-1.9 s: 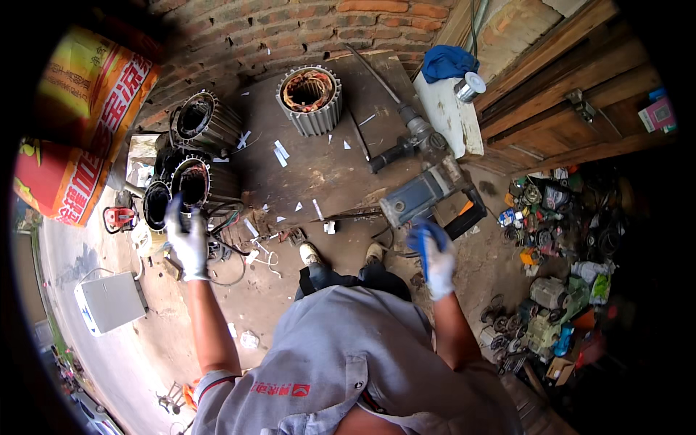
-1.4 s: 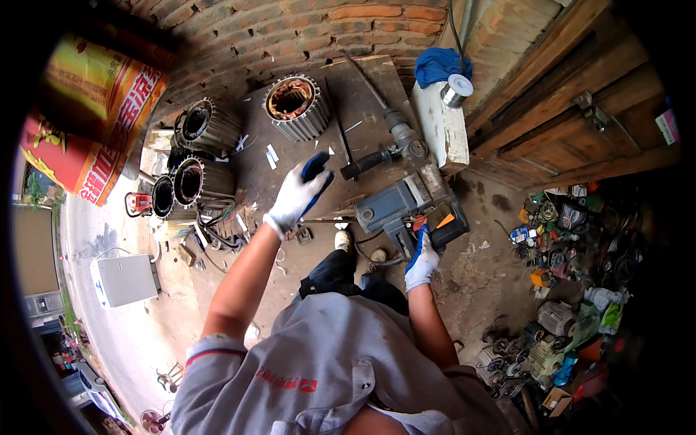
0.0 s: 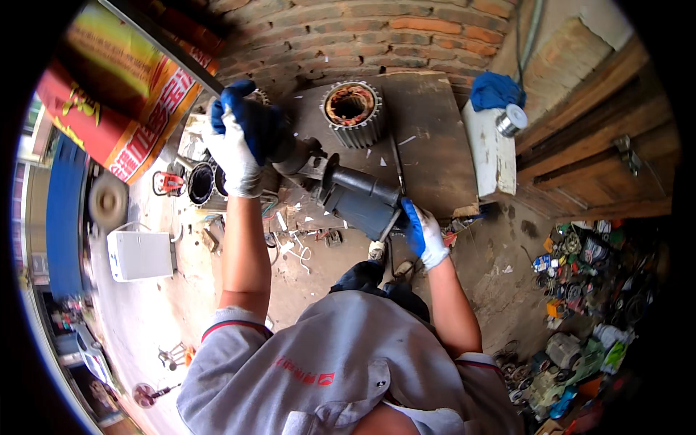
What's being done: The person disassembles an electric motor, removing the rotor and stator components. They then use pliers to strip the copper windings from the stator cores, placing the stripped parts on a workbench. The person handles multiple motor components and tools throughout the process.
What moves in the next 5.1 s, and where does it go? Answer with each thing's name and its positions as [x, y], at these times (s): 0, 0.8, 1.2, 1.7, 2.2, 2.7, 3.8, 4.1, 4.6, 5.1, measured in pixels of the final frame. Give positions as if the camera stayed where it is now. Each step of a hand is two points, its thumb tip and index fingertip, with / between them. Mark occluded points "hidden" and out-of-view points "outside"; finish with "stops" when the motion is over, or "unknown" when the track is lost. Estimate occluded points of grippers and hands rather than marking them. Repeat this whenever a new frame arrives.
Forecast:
gray-blue electric demolition hammer: [339, 187] [341, 183] [334, 185] [318, 217] [312, 224] [326, 191] [348, 158] [343, 160] [352, 154] [352, 154]
long steel chisel bit: [163, 43] outside [442, 127] [439, 148] [439, 148] [439, 148] [439, 148] [439, 148] hidden hidden
left hand: [224, 96]/[246, 87] [326, 140]/[298, 122] [317, 148]/[279, 127] [270, 208]/[243, 190] [237, 255]/[245, 232] [245, 184]/[262, 164] [316, 114]/[319, 98] [294, 112]/[300, 111] [298, 310]/[297, 314] [349, 371]/[358, 370]
right hand: [408, 203]/[398, 202] outside [443, 146]/[455, 147] [384, 219]/[395, 215] [390, 227]/[376, 226] [406, 192]/[397, 188] [362, 239]/[381, 212] [361, 235]/[390, 196] [387, 259]/[387, 245] [286, 298]/[277, 289]

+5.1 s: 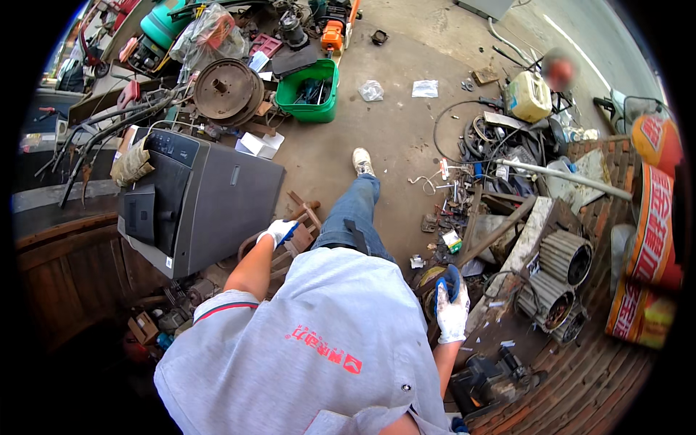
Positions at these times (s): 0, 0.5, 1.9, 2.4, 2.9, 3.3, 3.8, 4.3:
left hand: [297, 222]/[294, 230] [284, 151]/[289, 155] [348, 132]/[353, 132] [350, 135]/[356, 133] [348, 130]/[353, 128] [344, 128]/[350, 126] [340, 130]/[347, 127] [346, 132]/[351, 131]
right hand: [442, 284]/[454, 270] [431, 139]/[435, 131] [336, 110]/[334, 109] [336, 112]/[332, 108] [336, 109]/[334, 107] [331, 108]/[331, 108] [334, 108]/[336, 108] [323, 108]/[320, 109]

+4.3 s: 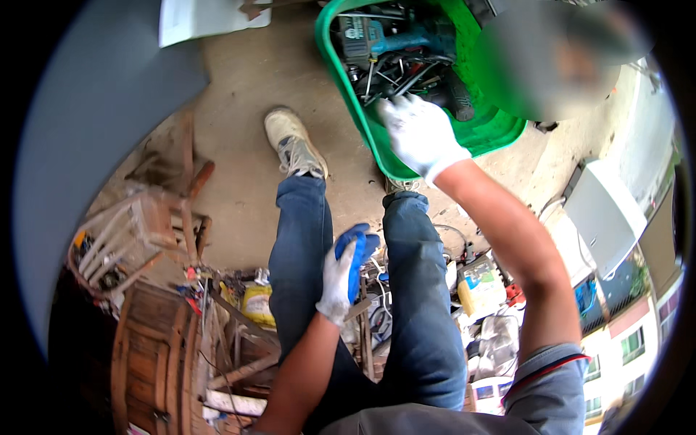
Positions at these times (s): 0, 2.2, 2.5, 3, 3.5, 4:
green-handled long-nose pliers: [411, 83] outside stops
left hand: [354, 240]/[363, 229] outside stops
right hand: [400, 124]/[395, 111] outside outside outside stops

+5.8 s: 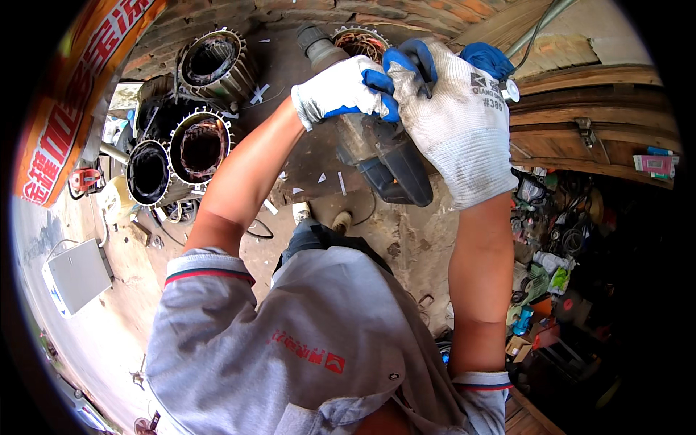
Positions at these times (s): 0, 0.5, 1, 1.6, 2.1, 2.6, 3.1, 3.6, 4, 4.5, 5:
gray-blue electric demolition hammer: [368, 135] [368, 135] [371, 146] [365, 155] [373, 142] [392, 148] stops
green-handled long-nose pliers: hidden hidden hidden [392, 115] [403, 106] [412, 98] [405, 98] [398, 99] hidden hidden hidden
left hand: [387, 108]/[387, 101] [389, 111]/[389, 102] [400, 123]/[390, 108] [391, 147]/[381, 128] [382, 135]/[399, 107] [391, 135]/[396, 102] [384, 129]/[398, 103] [394, 126]/[404, 98] [389, 123]/[399, 101] [379, 130]/[410, 94] [363, 109]/[381, 98]
right hand: [393, 65]/[417, 53] [403, 73]/[409, 43] [399, 76]/[409, 48] [394, 103]/[384, 72] [417, 130]/[408, 89] [433, 121]/[420, 61] [377, 78]/[392, 38] [396, 93]/[383, 39] [377, 88]/[401, 57] [376, 104]/[378, 70] [362, 84]/[389, 48]

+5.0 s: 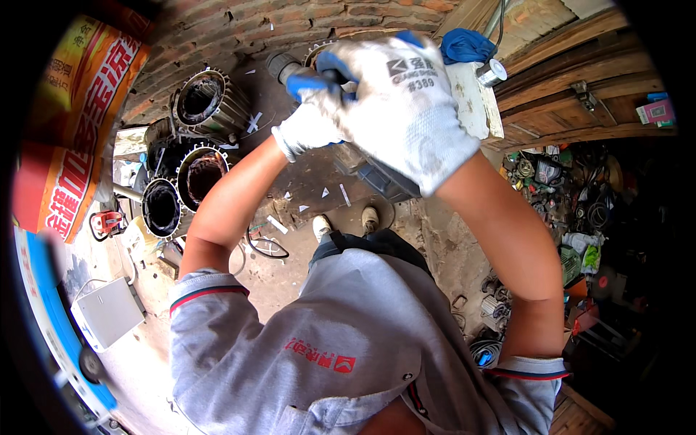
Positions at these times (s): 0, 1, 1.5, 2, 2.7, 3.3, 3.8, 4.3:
left hand: [345, 119]/[362, 104] [367, 129]/[376, 98] [368, 115]/[373, 102] [363, 118]/[371, 105] [353, 128]/[370, 101] [350, 131]/[361, 115] [332, 125]/[337, 89] [359, 123]/[366, 101]
right hand: [317, 96]/[337, 56] [351, 73]/[339, 47] [333, 61]/[339, 38] [354, 55]/[352, 45] [346, 98]/[337, 61] [324, 95]/[347, 63] [310, 89]/[345, 47] [344, 92]/[345, 39]

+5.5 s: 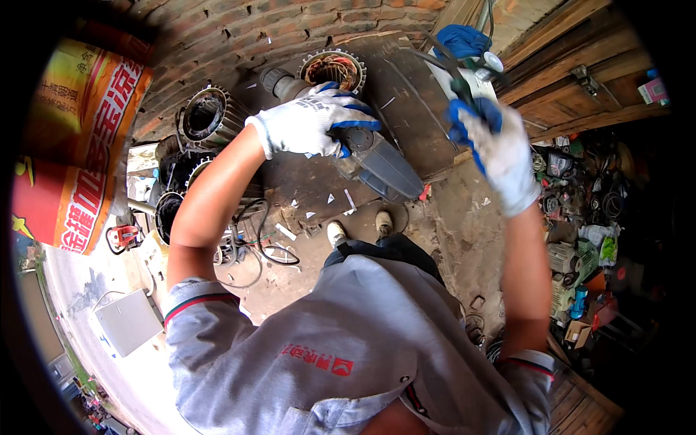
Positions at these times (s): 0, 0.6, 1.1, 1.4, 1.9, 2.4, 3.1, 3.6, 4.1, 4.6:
green-handled long-nose pliers: [457, 78] [425, 150] [420, 150] [418, 150] [414, 147] [417, 149] [424, 166] [437, 168] [435, 166] [426, 161]
round black grease cap: [360, 138] [353, 144] [352, 141] [351, 143] [351, 141] [352, 139] [279, 132] [287, 181] [270, 83] hidden
left hand: [342, 152]/[374, 124] [328, 149]/[360, 123] [329, 141]/[359, 119] [326, 144]/[356, 118] [326, 141]/[358, 120] [329, 135]/[351, 121] [267, 152]/[268, 141] [275, 195]/[283, 184] [265, 110]/[268, 94] [304, 64]/[311, 49]
right hand: [464, 116]/[458, 104] [410, 177]/[416, 167] [409, 172]/[421, 161] [407, 173]/[418, 160] [405, 174]/[417, 160] [409, 174]/[420, 163] [407, 186]/[418, 171] [422, 188]/[426, 174] [421, 189]/[419, 178] [411, 188]/[414, 173]

